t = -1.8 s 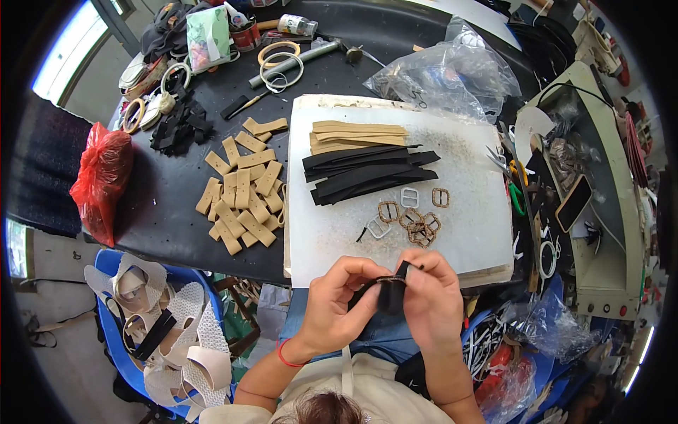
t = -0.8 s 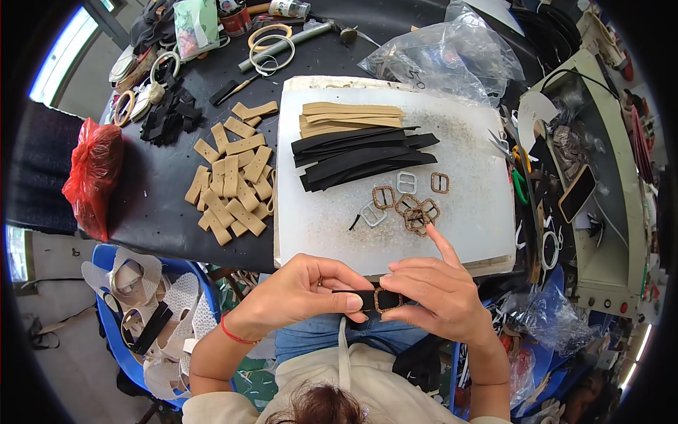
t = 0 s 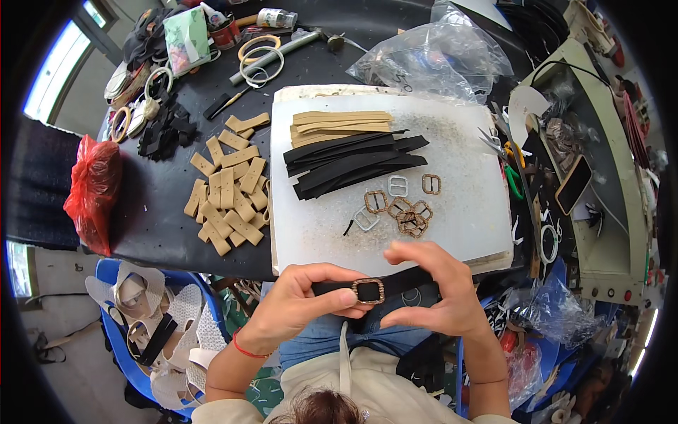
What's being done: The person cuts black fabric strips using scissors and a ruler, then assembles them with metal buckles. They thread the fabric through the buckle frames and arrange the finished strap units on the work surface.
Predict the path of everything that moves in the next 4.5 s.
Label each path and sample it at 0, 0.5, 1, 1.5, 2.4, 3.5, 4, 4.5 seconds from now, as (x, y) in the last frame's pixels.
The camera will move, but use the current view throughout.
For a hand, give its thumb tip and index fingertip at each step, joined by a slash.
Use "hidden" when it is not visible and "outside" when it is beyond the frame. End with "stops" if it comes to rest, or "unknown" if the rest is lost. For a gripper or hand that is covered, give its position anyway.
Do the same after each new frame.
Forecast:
black fabric strip: (379, 286) (365, 293) (365, 248) (367, 248) (374, 247) (405, 252) stops
square metal buckle: (368, 290) (373, 292) (376, 249) (376, 248) (368, 247) hidden hidden hidden
folded tan fabric piece: hidden hidden hidden hidden (251, 175) (444, 212) (420, 226) (397, 220)
square metal buckle: hidden hidden hidden hidden hidden (419, 217) (396, 217) (400, 210)
left hand: (353, 293)/(365, 277) (358, 297)/(363, 283) (266, 226)/(271, 192) (255, 169)/(252, 141) (237, 195)/(243, 173) (390, 234)/(423, 208) (395, 227)/(403, 206) (393, 224)/(399, 199)
right hand: (380, 321)/(385, 263) (380, 307)/(379, 278) (383, 266)/(377, 256) (381, 267)/(384, 252) (425, 262)/(430, 249) (457, 226)/(449, 216) (436, 239)/(435, 219) (415, 241)/(411, 223)

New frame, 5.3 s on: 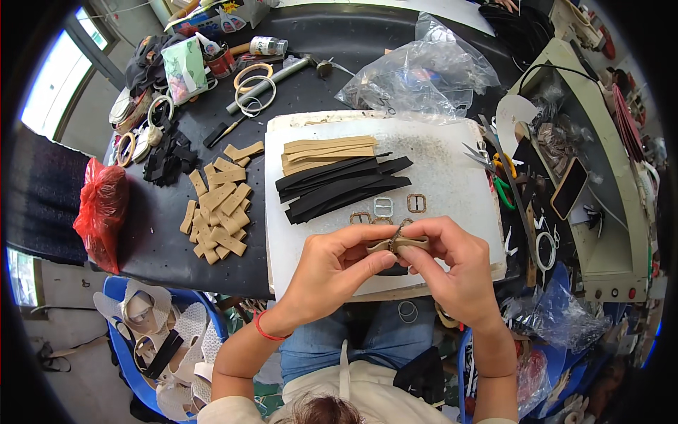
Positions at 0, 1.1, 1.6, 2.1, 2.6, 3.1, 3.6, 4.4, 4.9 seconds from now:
folded tan fabric piece: (398, 245) (397, 255) (398, 265) (396, 271) (374, 278) (373, 281) (382, 287) (386, 288) (473, 293)
square metal buckle: (397, 238) (392, 249) (394, 257) (396, 266) (373, 276) (376, 280) (386, 286) (383, 290) (308, 274)
left hand: (388, 258)/(395, 228) (380, 265)/(385, 239) (387, 278)/(388, 247) (386, 288)/(397, 252) (378, 290)/(382, 262) (372, 287)/(379, 267) (392, 301)/(388, 261) (390, 306)/(382, 266) (325, 288)/(307, 247)
right hand: (408, 251)/(406, 233) (412, 248)/(412, 233) (405, 255)/(414, 242) (397, 267)/(395, 250) (387, 280)/(391, 262) (389, 286)/(389, 268) (401, 269)/(393, 285) (407, 277)/(399, 291) (498, 273)/(488, 280)

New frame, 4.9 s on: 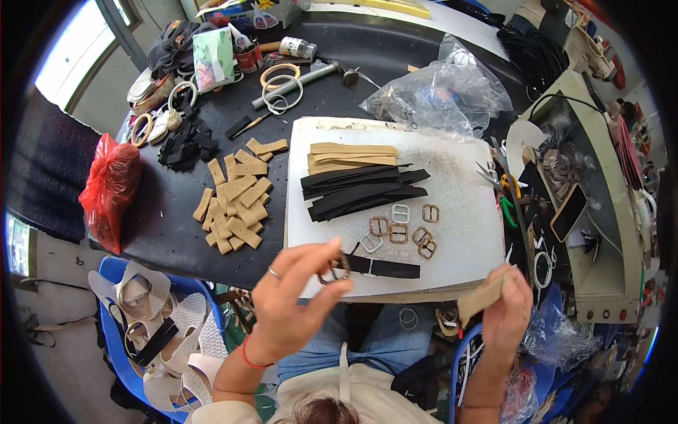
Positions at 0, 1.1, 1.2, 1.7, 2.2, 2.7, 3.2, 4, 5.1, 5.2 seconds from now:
square metal buckle: (334, 268) (323, 240) (327, 238) (350, 250) (367, 257) (383, 268) (390, 275) (389, 269) (395, 293) (390, 295)
black fabric strip: hidden (338, 196) (338, 192) (383, 269) (366, 261) (403, 275) (402, 279) (389, 287) (406, 286) (404, 287)
left hand: (347, 283)/(338, 241) (325, 257)/(326, 230) (327, 253)/(326, 226) (342, 252)/(348, 234) (360, 266)/(366, 243) (373, 284)/(378, 259) (381, 292)/(385, 271) (378, 282)/(379, 264) (385, 303)/(390, 293) (380, 304)/(388, 296)
right hand: (504, 281)/(494, 288) (360, 206)/(352, 189) (369, 201)/(359, 190) (388, 275)/(392, 262) (375, 265)/(380, 257) (392, 276)/(400, 261) (401, 281)/(405, 269) (405, 281)/(405, 280) (442, 267)/(435, 259) (422, 278)/(419, 264)

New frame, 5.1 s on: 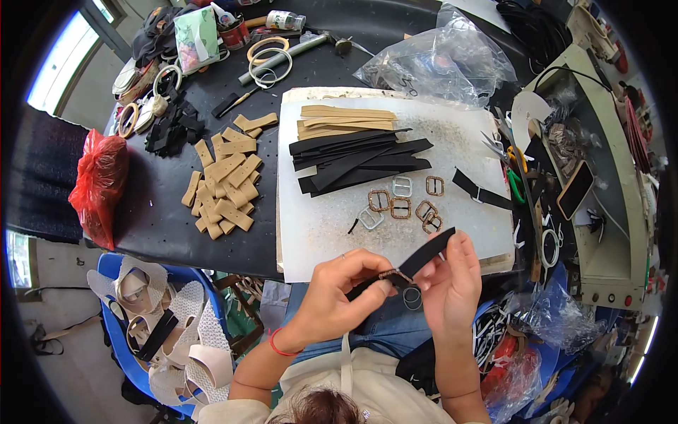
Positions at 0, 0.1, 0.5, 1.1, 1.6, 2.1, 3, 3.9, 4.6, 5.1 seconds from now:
square metal buckle: (395, 276) (391, 278) (387, 291) (382, 307) (375, 293) (424, 254) (484, 213) stops
black fabric strip: (408, 267) (405, 269) (401, 277) (365, 308) (373, 292) (411, 254) (482, 212) stops
square metal buckle: (370, 217) (370, 217) (370, 217) (370, 217) (370, 217) (370, 217) (370, 217) (362, 232) (374, 220) (374, 217)
black fabric strip: hidden hidden hidden hidden hidden hidden (340, 174) (401, 236) (385, 241) (380, 240)
left hand: (385, 286)/(391, 275) (380, 287)/(388, 278) (371, 303)/(380, 287) (356, 312)/(369, 297) (369, 298)/(378, 279) (370, 265)/(380, 241) (322, 210)/(327, 199) (355, 230)/(359, 215) (366, 235)/(362, 213) (365, 233)/(363, 211)
right hand: (446, 245)/(438, 236) (425, 258)/(421, 242) (410, 269)/(452, 214) (376, 327)/(372, 289) (399, 292)/(392, 279) (455, 250)/(449, 242) (377, 193)/(373, 179) (402, 257)/(411, 251) (391, 258)/(398, 245) (390, 250)/(391, 233)

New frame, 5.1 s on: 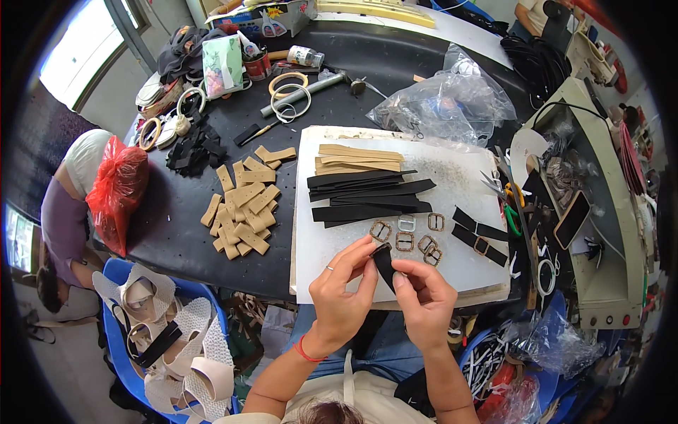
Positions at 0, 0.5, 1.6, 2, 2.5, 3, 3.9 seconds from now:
square metal buckle: (381, 248) (395, 262) (385, 277) (385, 280) (383, 273) (384, 276) (379, 288)
black fabric strip: (386, 268) (388, 255) (404, 265) (389, 291) (384, 292) (384, 292) (376, 292)
left hand: (372, 262)/(372, 242) (384, 279)/(388, 261) (383, 293)/(377, 266) (377, 292)/(372, 267) (372, 289)/(370, 268) (373, 289)/(372, 274) (372, 300)/(371, 286)
right hand: (394, 278)/(396, 262) (395, 262)/(401, 256) (411, 288)/(422, 250) (405, 289)/(398, 301) (395, 290)/(392, 304) (394, 285)/(392, 301) (383, 287)/(386, 293)

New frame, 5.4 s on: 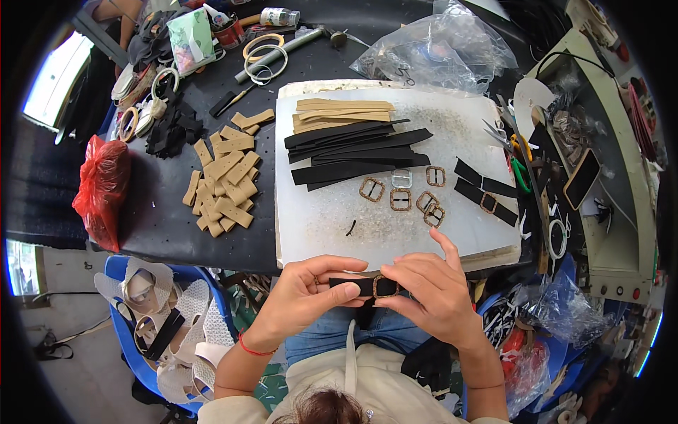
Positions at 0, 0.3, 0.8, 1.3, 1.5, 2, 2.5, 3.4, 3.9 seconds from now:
black fabric strip: (484, 182) (484, 182) (484, 182) (484, 182) (484, 182) (480, 182) (487, 149) stops
square metal buckle: (482, 182) (482, 182) (482, 182) (482, 182) (482, 182) (481, 182) (493, 152) stops
square metal buckle: (386, 286) (374, 282) (461, 232) (508, 170) (499, 163) (485, 160) stops
black fabric strip: (369, 286) (379, 281) (450, 230) (497, 169) (491, 165) (478, 159) stops
square metal buckle: (372, 190) (372, 190) (372, 190) (372, 190) (372, 190) (372, 190) (372, 190) (372, 190) (346, 210)
left hand: (357, 288)/(363, 265) (362, 284)/(367, 265) (371, 261)/(369, 234) (373, 242)/(382, 226) (379, 237)/(388, 222) unknown
right hand: (380, 305)/(385, 269) (389, 311)/(400, 250) (458, 249)/(469, 219) (509, 173)/(509, 163) (504, 172)/(508, 160) (505, 200)/(499, 185) (500, 193)/(508, 176) (346, 146)/(346, 136) (321, 143)/(322, 131)

